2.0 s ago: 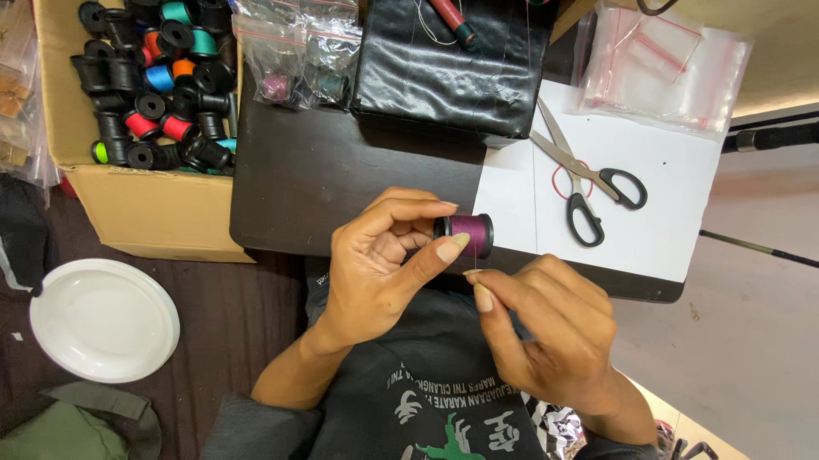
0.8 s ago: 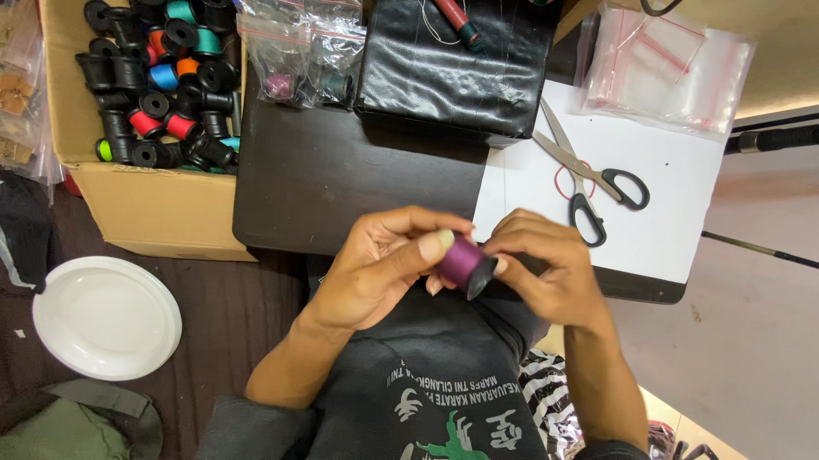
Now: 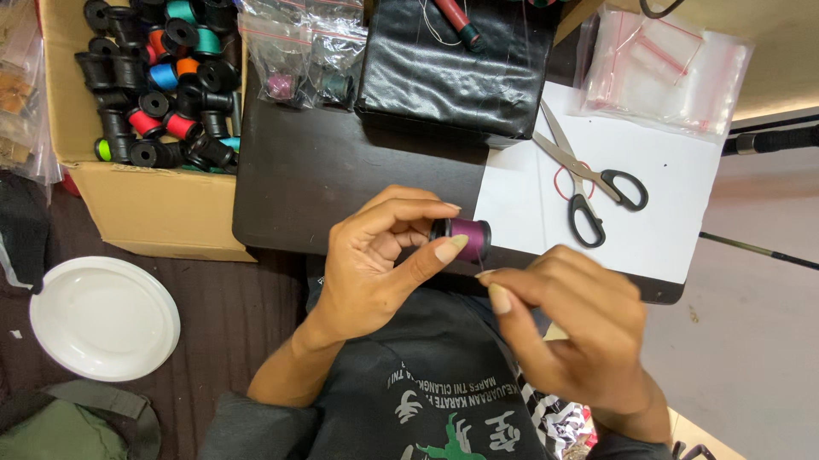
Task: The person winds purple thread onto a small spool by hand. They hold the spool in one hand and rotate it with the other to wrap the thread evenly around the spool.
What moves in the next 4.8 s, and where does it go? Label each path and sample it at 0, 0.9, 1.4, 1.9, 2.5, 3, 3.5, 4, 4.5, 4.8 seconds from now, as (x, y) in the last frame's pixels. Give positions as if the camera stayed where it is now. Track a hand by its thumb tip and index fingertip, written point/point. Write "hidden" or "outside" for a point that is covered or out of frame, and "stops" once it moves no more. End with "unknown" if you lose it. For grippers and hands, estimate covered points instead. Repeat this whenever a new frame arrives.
black spool of purple thread: (463, 239) (459, 230) (474, 287) (461, 229) (459, 225) (456, 244) (467, 286) (468, 243) (464, 236) (471, 233)
left hand: (455, 245)/(454, 213) (443, 231)/(442, 208) (458, 269)/(481, 250) (452, 237)/(448, 206) (451, 232)/(443, 204) (432, 224)/(454, 218) (458, 270)/(478, 249) (459, 256)/(455, 223) (441, 243)/(442, 220) (441, 228)/(445, 226)
right hand: (494, 285)/(486, 281) (476, 269)/(462, 264) (501, 225)/(502, 241) (473, 281)/(467, 269) (470, 279)/(458, 270) (473, 270)/(460, 275) (530, 234)/(535, 254) (492, 290)/(482, 276) (492, 272)/(476, 266) (504, 254)/(502, 239)

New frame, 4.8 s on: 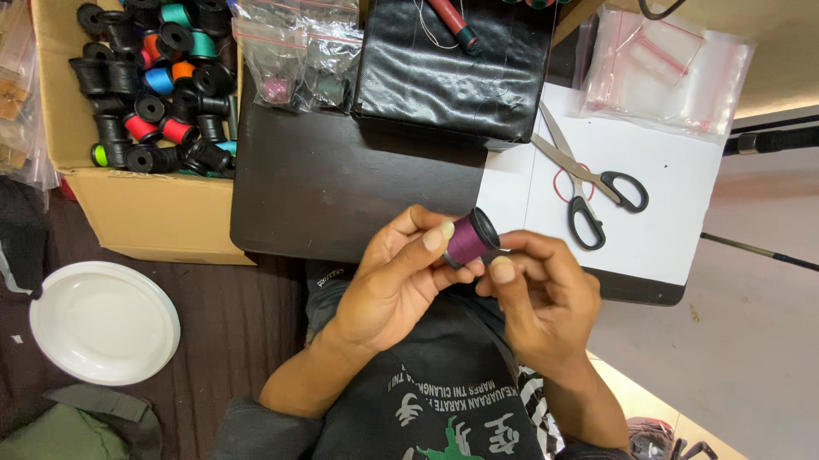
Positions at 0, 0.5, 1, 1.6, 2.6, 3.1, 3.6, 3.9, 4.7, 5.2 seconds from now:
black spool of purple thread: (470, 239) (486, 252) (480, 244) (468, 239) (452, 226) (470, 251) (462, 254) (450, 257) (452, 238) (444, 244)
left hand: (440, 234)/(443, 232) (456, 241)/(476, 250) (458, 242)/(483, 240) (444, 225)/(478, 247) (457, 241)/(464, 227) (447, 242)/(479, 257) (467, 278)/(468, 214) (447, 275)/(460, 230) (448, 244)/(461, 224) (426, 225)/(466, 238)
right hand: (503, 261)/(502, 245) (511, 259)/(496, 222) (521, 248)/(485, 221) (509, 254)/(501, 217) (501, 256)/(490, 253) (493, 260)/(486, 224) (467, 269)/(464, 240) (451, 270)/(447, 238) (475, 262)/(489, 288) (483, 250)/(477, 257)

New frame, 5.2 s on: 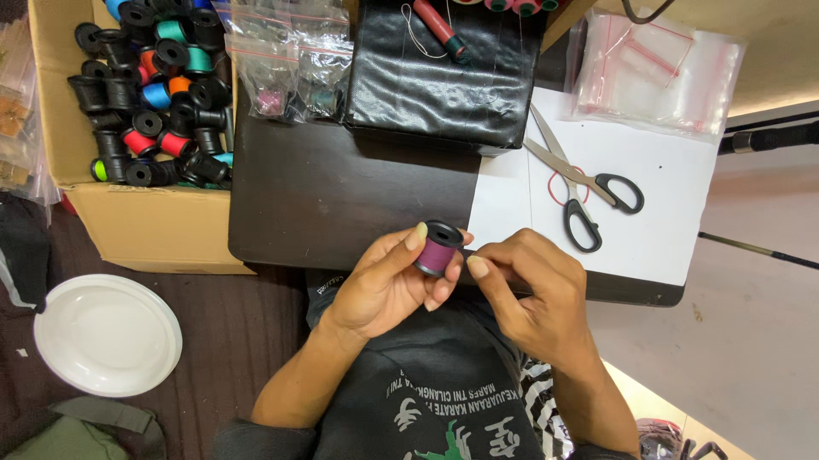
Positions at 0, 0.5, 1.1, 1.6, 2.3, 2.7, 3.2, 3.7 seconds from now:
black spool of purple thread: (438, 249) (453, 271) (464, 273) (463, 280) (468, 265) (465, 277) (465, 276) (465, 285)
left hand: (420, 231)/(459, 242) (430, 246)/(484, 226) (454, 284)/(459, 244) (457, 292)/(455, 245) (453, 272)/(459, 243) (461, 281)/(457, 252) (460, 281)/(457, 253) (458, 292)/(455, 256)
right hand: (476, 254)/(469, 262) (471, 282)/(468, 266) (474, 277)/(472, 260) (500, 287)/(497, 271) (512, 288)/(510, 288) (522, 278)/(517, 282) (518, 283)/(510, 284) (511, 287)/(504, 289)

